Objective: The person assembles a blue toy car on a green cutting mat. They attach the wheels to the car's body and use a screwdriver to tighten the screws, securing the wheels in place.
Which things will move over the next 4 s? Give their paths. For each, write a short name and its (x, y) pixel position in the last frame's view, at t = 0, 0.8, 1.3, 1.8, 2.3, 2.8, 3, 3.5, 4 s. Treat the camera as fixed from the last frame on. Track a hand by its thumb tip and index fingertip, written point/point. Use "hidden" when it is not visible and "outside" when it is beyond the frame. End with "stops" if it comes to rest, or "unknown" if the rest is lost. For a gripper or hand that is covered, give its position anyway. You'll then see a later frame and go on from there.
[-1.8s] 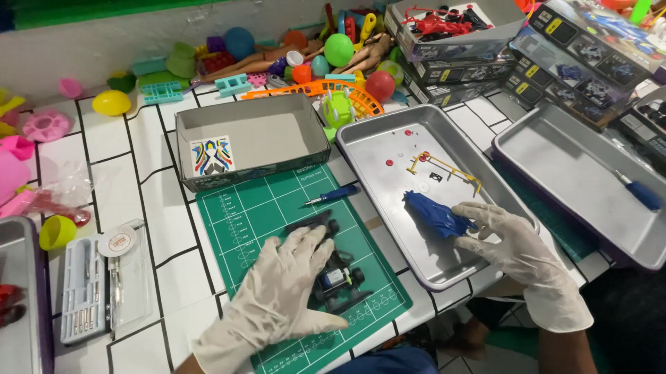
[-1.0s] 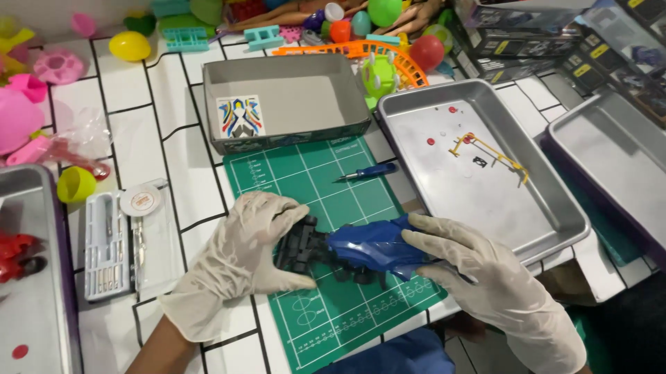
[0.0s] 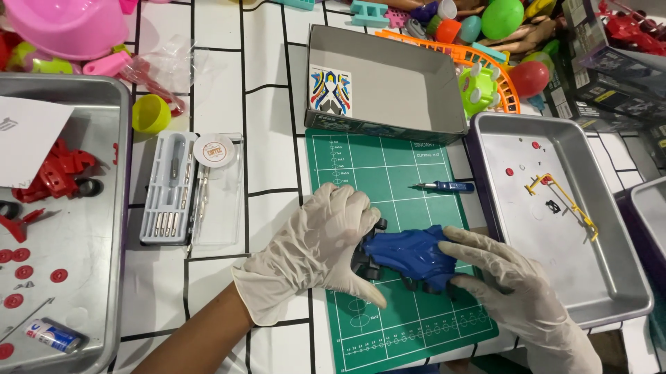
blue toy car body shell: (412, 256) (402, 258) (417, 265) (428, 264) (486, 291) (537, 343) (517, 358) (511, 363) (512, 367)
black toy car chassis with wheels: (383, 260) (386, 265) (419, 273) (436, 273) (511, 282) (536, 327) (517, 336) (506, 333) (505, 336)
left hand: (383, 311)/(359, 227) (388, 298)/(387, 220) (410, 306)/(420, 217) (406, 290)/(414, 228) (486, 337)/(486, 237) (530, 330)/(543, 295) (506, 315)/(524, 296) (497, 313)/(497, 276) (489, 311)/(493, 281)
right hand: (454, 281)/(444, 244) (439, 290)/(438, 257) (506, 312)/(514, 272) (472, 301)/(482, 246) (508, 307)/(511, 249) (547, 361)/(560, 307) (516, 365)/(553, 323) (536, 344)/(548, 339) (544, 372)/(541, 334)

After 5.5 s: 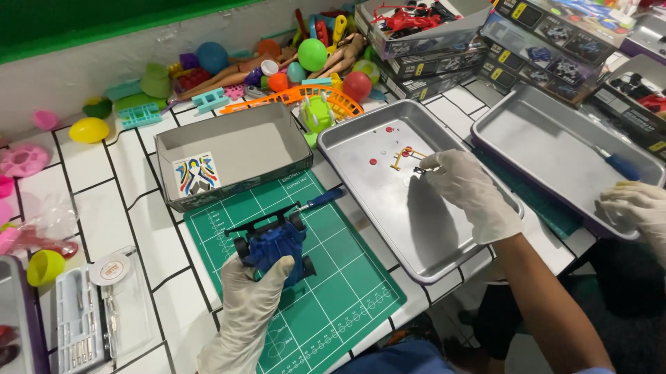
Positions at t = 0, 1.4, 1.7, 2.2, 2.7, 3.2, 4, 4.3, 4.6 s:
blue toy car body shell: (276, 252) (309, 308) (307, 298) (317, 298) (318, 313) (317, 327) (315, 332) stops
black toy car chassis with wheels: (273, 247) (304, 286) (303, 280) (310, 287) (308, 301) (311, 310) (310, 315) (309, 314) (308, 309)
left hand: (291, 259)/(276, 271) (305, 279)/(299, 265) (308, 277)/(301, 261) (331, 299)/(319, 275) (320, 300)/(291, 274) (316, 299)/(313, 282) (311, 304)/(310, 280) (309, 305)/(315, 278) (306, 306)/(309, 281)
right hand: (430, 175)/(422, 168) (326, 285)/(322, 284) (324, 277)/(322, 276) (337, 293)/(326, 241) (329, 317)/(334, 260) (330, 333)/(319, 262) (319, 331)/(323, 278) (330, 339)/(327, 273) (319, 314)/(327, 279)

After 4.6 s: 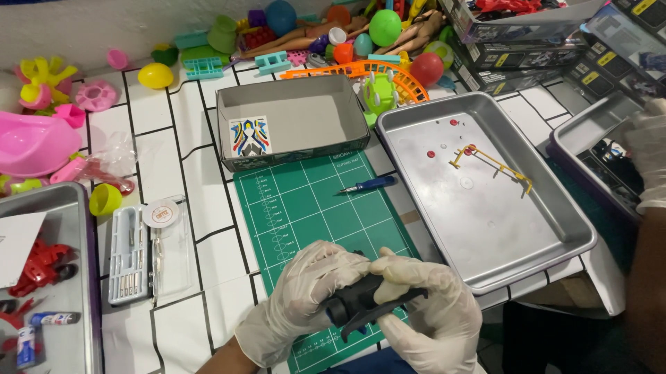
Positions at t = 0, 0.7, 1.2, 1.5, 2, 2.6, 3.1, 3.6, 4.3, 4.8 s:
blue toy car body shell: (364, 328) (361, 287) (344, 244) (341, 246) (341, 242) (337, 235) (336, 236) (336, 237) (330, 245) (359, 286)
black toy car chassis with wheels: (361, 299) (357, 268) (343, 250) (340, 252) (340, 249) (336, 243) (335, 243) (334, 243) (328, 227) (356, 273)
left hand: (357, 294)/(362, 269) (367, 277)/(359, 249) (359, 246)/(362, 239) (366, 240)/(357, 257) (356, 233)/(341, 261) (361, 226)/(346, 252) (317, 211)/(357, 209) (310, 209)/(346, 203) (360, 256)/(359, 235) (359, 286)/(364, 248)
right hand: (375, 308)/(391, 274) (366, 281)/(379, 268) (357, 218)/(349, 208) (342, 204)/(348, 198) (394, 183)/(394, 177) (365, 226)/(368, 185) (335, 239)/(335, 194) (335, 236)/(335, 199) (355, 239)/(335, 227) (364, 294)/(377, 214)

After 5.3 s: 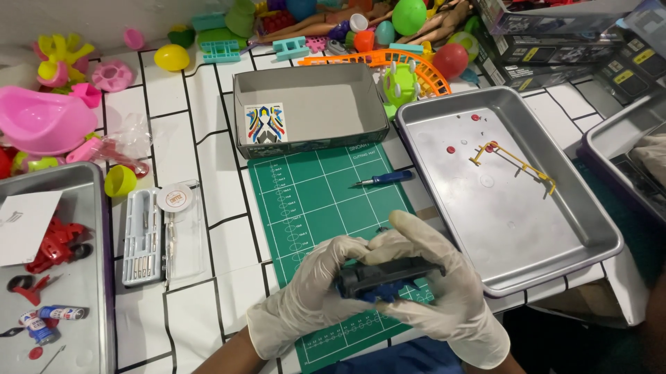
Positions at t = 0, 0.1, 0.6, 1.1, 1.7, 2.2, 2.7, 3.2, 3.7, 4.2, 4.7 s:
blue toy car body shell: (383, 292) (395, 280) (361, 246) (333, 229) (352, 255) (351, 255) (358, 270) hidden hidden hidden hidden
black toy car chassis with wheels: (383, 276) (393, 265) (362, 231) (330, 216) (351, 229) (352, 230) (356, 250) (355, 258) (353, 259) (356, 263) (358, 264)
left hand: (385, 304)/(373, 259) (393, 305)/(376, 238) (371, 261)/(364, 239) (351, 233)/(325, 207) (340, 238)/(339, 218) (345, 237)/(326, 220) (354, 245)/(354, 231) (357, 247)/(352, 262) (360, 255)/(350, 243) (363, 252)/(360, 239) (368, 256)/(361, 244)
right hand: (379, 303)/(398, 213) (398, 292)/(420, 204) (361, 264)/(382, 173) (388, 235)/(379, 228) (364, 243)/(373, 245) (373, 244)/(380, 235) (373, 265)/(388, 230) (376, 273)/(382, 244) (365, 277)/(379, 252) (379, 282)/(373, 246) (377, 275)/(431, 260)

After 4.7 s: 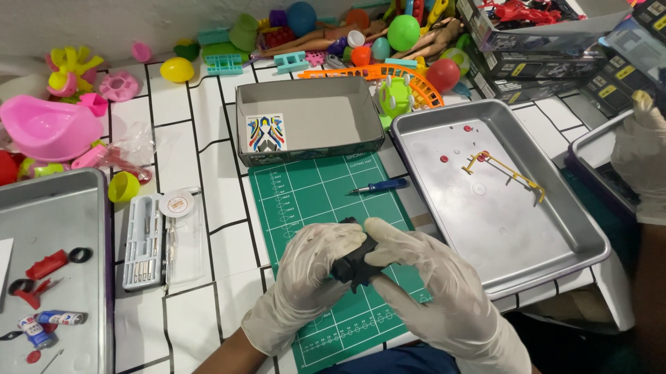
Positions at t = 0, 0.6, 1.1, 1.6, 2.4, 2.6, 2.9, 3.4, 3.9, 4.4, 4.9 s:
blue toy car body shell: hidden (346, 272) (355, 277) (326, 226) (338, 238) (341, 237) (344, 239) (352, 247) stops
black toy car chassis with wheels: (355, 263) (354, 254) (355, 258) (327, 233) (339, 245) (342, 244) (346, 246) (352, 256) (355, 264) stops
small red roller wheel: (443, 159) (443, 159) (443, 159) (443, 159) (449, 163) (439, 180) (421, 212) (390, 265) stops
left hand: (364, 257)/(358, 244) (354, 260)/(357, 237) (356, 250)/(362, 244) (335, 213)/(319, 199) (342, 223)/(319, 210) (342, 222)/(315, 222) (342, 225)/(303, 225) (381, 289)/(369, 230) (376, 301)/(368, 242) stops
right hand: (373, 274)/(420, 251) (372, 280)/(395, 215) (363, 273)/(374, 213) (453, 237)/(458, 181) (453, 159)/(442, 157) (447, 163)/(439, 155) (450, 159)/(445, 147) (389, 273)/(395, 253) (385, 267)/(385, 251) (381, 272)/(387, 254) (386, 267)/(390, 253)

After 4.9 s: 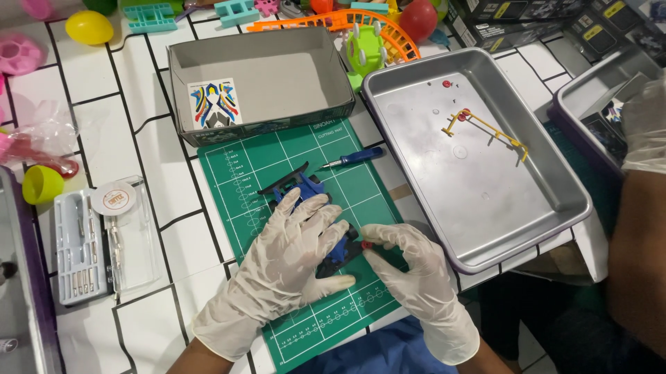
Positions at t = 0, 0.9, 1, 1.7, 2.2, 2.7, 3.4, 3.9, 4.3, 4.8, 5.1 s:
blue toy car body shell: (325, 226) (327, 226) (329, 225) (328, 227) (311, 207) (315, 206) (323, 207) (317, 207) stops
black toy car chassis with wheels: (334, 246) (338, 243) (341, 245) (339, 245) (325, 232) (319, 231) (323, 228) (317, 229) stops
tiny metal screw: (455, 101) (455, 101) (455, 101) hidden hidden hidden (362, 253) (355, 256) (355, 255) (356, 254) hidden
left hand: (358, 286)/(344, 223) (365, 292)/(348, 224) (367, 289)/(348, 218) (362, 273)/(347, 224) (372, 293)/(366, 222) (347, 280)/(348, 235) (337, 235)/(339, 231) (348, 285)/(348, 237) (344, 279)/(357, 233) (346, 284)/(351, 232) (345, 282)/(346, 232)
right hand: (366, 249)/(369, 236) (477, 218)/(480, 187) (508, 123)/(505, 97) (460, 104)/(456, 92) (458, 159)/(454, 130) (378, 265)/(377, 242) (373, 262)/(373, 243) (366, 267)/(360, 249) (363, 266)/(357, 242) (366, 260)/(362, 249) (363, 258)/(357, 248)

